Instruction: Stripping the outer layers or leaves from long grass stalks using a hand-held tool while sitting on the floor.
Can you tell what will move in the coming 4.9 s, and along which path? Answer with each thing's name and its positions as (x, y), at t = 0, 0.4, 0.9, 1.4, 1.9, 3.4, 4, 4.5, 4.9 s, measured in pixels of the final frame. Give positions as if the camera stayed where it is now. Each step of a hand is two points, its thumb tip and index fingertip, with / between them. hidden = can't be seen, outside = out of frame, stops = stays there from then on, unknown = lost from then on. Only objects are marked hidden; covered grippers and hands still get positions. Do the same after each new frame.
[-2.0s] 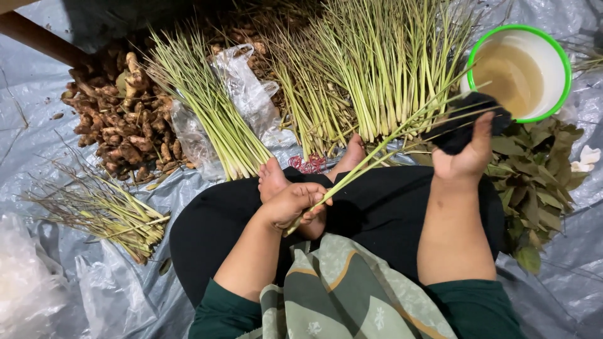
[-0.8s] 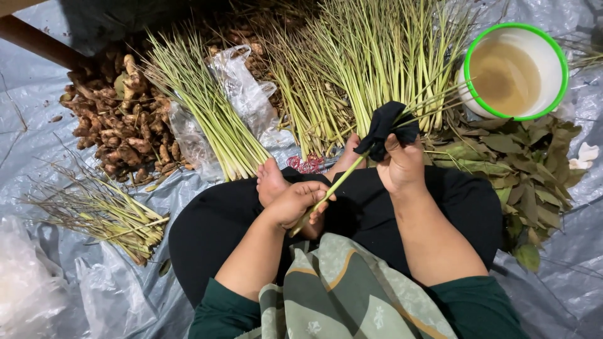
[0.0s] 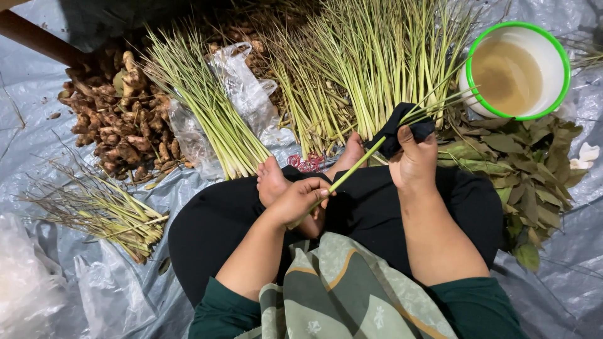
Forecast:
black cloth: (403, 127) (395, 121) (415, 126) (492, 110) (400, 125) (480, 118) (458, 119) (420, 116) (414, 119)
lemongrass stalk: (382, 141) (375, 137) (388, 140) (372, 148) (377, 126) (398, 157) (165, 60) hidden hidden
left hand: (326, 191)/(331, 191) (324, 189)/(328, 189) (327, 194)/(333, 195) (317, 194)/(324, 198) (324, 187)/(322, 179) (319, 201)/(317, 196) (222, 122)/(211, 114) (228, 128)/(216, 124) (237, 126)/(232, 111)
right hand: (403, 121)/(410, 130) (390, 127)/(402, 120) (410, 125)/(423, 118) (506, 113)/(497, 99) (422, 114)/(411, 116) (477, 117)/(482, 104) (470, 113)/(464, 105) (431, 110)/(423, 107) (424, 113)/(416, 109)

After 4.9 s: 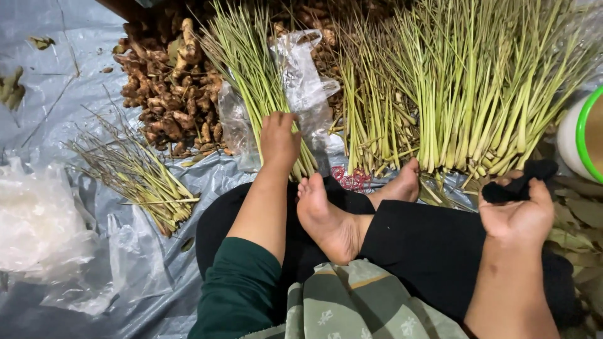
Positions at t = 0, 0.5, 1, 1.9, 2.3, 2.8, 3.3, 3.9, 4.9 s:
black cloth: (518, 184) (511, 186) (507, 186) (518, 182) (461, 171) (453, 180) (443, 192) (426, 167) (477, 168)
lemongrass stalk: hidden hidden hidden hidden hidden hidden (435, 159) (423, 144) (470, 172)
left hand: (296, 135)/(295, 118) (287, 140)/(286, 129) (285, 139)/(281, 133) (327, 139)/(326, 129) (369, 144)/(368, 136) (381, 147)/(382, 141) (424, 209)/(422, 197) (406, 187)/(408, 181) (405, 199)/(412, 203)
right hand: (534, 181)/(526, 173) (525, 185)/(520, 174) (519, 184)/(516, 172) (564, 161)/(529, 172) (453, 168)/(453, 171) (464, 163)/(471, 169) (427, 190)/(431, 183) (457, 161)/(449, 142) (498, 152)/(491, 149)

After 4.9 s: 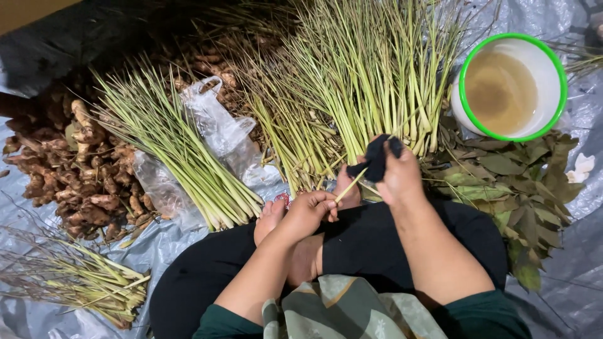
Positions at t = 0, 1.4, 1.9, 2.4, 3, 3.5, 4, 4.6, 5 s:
black cloth: (375, 157) (324, 186) (312, 204) (319, 188) (314, 199) (313, 201) (301, 210) (300, 207) (300, 204)
lemongrass stalk: (372, 162) (337, 161) (281, 166) (253, 153) (250, 157) (280, 166) (127, 120) hidden hidden
left hand: (333, 202)/(341, 204) (328, 197)/(322, 188) (306, 176)/(305, 177) (283, 166)/(285, 173) (270, 167)/(275, 170) (307, 178)/(311, 174) (202, 168)/(191, 155) (207, 197)/(195, 189) (215, 177)/(206, 175)
right hand: (384, 139)/(379, 139) (318, 184)/(318, 170) (316, 197)/(315, 195) (319, 187)/(316, 173) (308, 201)/(312, 193) (315, 193)/(313, 174) (299, 218)/(305, 212) (310, 213)/(302, 199) (298, 215)/(295, 198)

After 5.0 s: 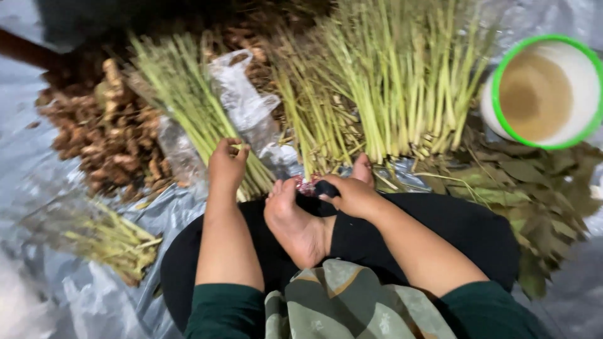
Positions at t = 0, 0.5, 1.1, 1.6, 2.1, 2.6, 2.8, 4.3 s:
black cloth: (326, 189) (408, 143) (396, 150) (402, 141) (453, 161) (362, 220) (366, 210) (370, 180)
lemongrass stalk: hidden hidden hidden hidden (396, 70) (295, 106) (290, 116) (354, 102)
left hand: (247, 149)/(238, 146) (281, 151)/(274, 144) (291, 153)/(284, 145) (293, 154)/(287, 145) (289, 158)/(282, 150) (337, 200)/(345, 187) (332, 206)/(336, 197) (330, 188)/(339, 181)
right hand: (323, 199)/(322, 182) (400, 149)/(405, 139) (391, 154)/(406, 152) (391, 147)/(399, 148) (438, 145)/(441, 143) (349, 212)/(351, 205) (354, 206)/(357, 203) (368, 170)/(365, 152)

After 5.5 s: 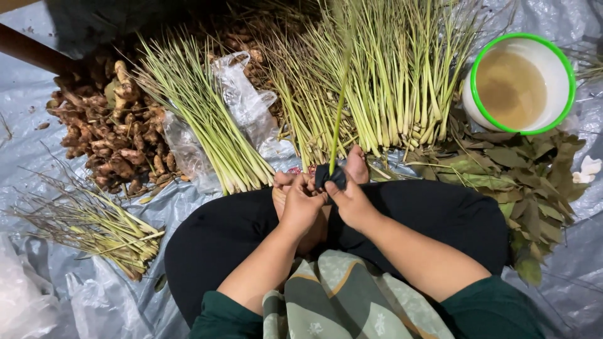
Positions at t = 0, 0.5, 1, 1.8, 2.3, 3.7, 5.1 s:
black cloth: (330, 176) (332, 170) (349, 159) (335, 179) (328, 184) stops
lemongrass stalk: (341, 102) (341, 96) (370, 102) (345, 93) (214, 132) (222, 126) (240, 121)
left hand: (329, 194)/(313, 187) (333, 192)/(317, 190) (348, 201)/(326, 194) (332, 198)/(322, 189) (313, 172)/(311, 171) (305, 171)/(303, 166) (308, 171)/(316, 168)
right hand: (323, 185)/(323, 172) (328, 173)/(352, 149) (350, 156)/(344, 154) (328, 180)/(333, 187) (326, 179)/(326, 177) (325, 180)/(320, 187) (332, 178)/(325, 179)

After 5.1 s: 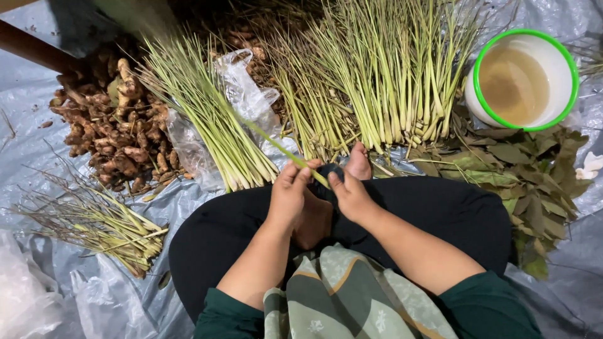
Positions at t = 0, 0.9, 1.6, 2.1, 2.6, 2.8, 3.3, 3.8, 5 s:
black cloth: (328, 179) (339, 174) (407, 137) (340, 177) (375, 156) (376, 156) (398, 147) (426, 135) (341, 208)
lemongrass stalk: (240, 118) (357, 102) (402, 145) (370, 108) (370, 163) (370, 161) (366, 181) (346, 211) (355, 119)
left hand: (309, 167)/(316, 164) (342, 195)/(344, 197) (352, 211)/(354, 208) (340, 206)/(334, 200) (327, 244)/(323, 241) (317, 248)/(317, 243) (282, 279)/(281, 275) (251, 299)/(250, 297) (331, 224)/(328, 210)
right hand: (332, 175)/(325, 176) (340, 166)/(347, 147) (432, 118)/(411, 124) (339, 162)/(338, 166) (383, 141)/(367, 147) (383, 141)/(368, 153) (413, 128)/(399, 134) (452, 116)/(433, 117) (358, 183)/(329, 193)

